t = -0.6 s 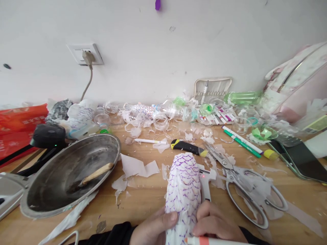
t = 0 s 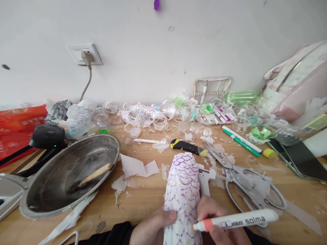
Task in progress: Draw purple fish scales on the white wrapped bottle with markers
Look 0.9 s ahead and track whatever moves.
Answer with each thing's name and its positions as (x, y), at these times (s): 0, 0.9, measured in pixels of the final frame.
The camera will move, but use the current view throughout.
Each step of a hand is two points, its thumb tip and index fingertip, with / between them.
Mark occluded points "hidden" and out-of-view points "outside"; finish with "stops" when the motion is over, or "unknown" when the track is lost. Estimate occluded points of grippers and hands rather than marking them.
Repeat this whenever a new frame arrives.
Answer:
left hand: (180, 215)/(201, 214) (173, 205)/(201, 208)

